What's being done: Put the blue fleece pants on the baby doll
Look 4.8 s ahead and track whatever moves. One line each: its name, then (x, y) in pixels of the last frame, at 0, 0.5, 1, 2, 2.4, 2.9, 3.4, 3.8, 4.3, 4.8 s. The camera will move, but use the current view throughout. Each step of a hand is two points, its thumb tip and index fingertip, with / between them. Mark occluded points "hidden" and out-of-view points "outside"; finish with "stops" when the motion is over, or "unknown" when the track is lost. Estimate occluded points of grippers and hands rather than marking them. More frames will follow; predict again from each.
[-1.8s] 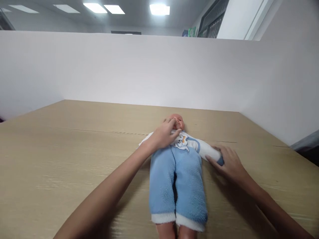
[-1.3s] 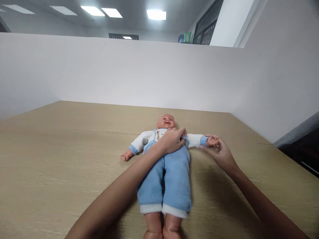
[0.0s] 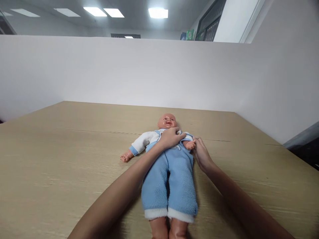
left hand: (186, 134)/(180, 138) (181, 130)/(179, 131) (178, 132)/(178, 130) (181, 131)/(176, 128) (155, 141)/(155, 140) (150, 143)/(149, 149) (151, 142)/(149, 147) (151, 143)/(149, 147) (151, 144)/(150, 146) (180, 141)/(181, 137)

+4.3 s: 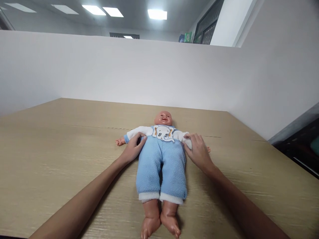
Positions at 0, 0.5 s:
left hand: (147, 137)/(146, 140) (173, 134)/(174, 131)
right hand: (184, 143)/(184, 138) (191, 150)/(195, 144)

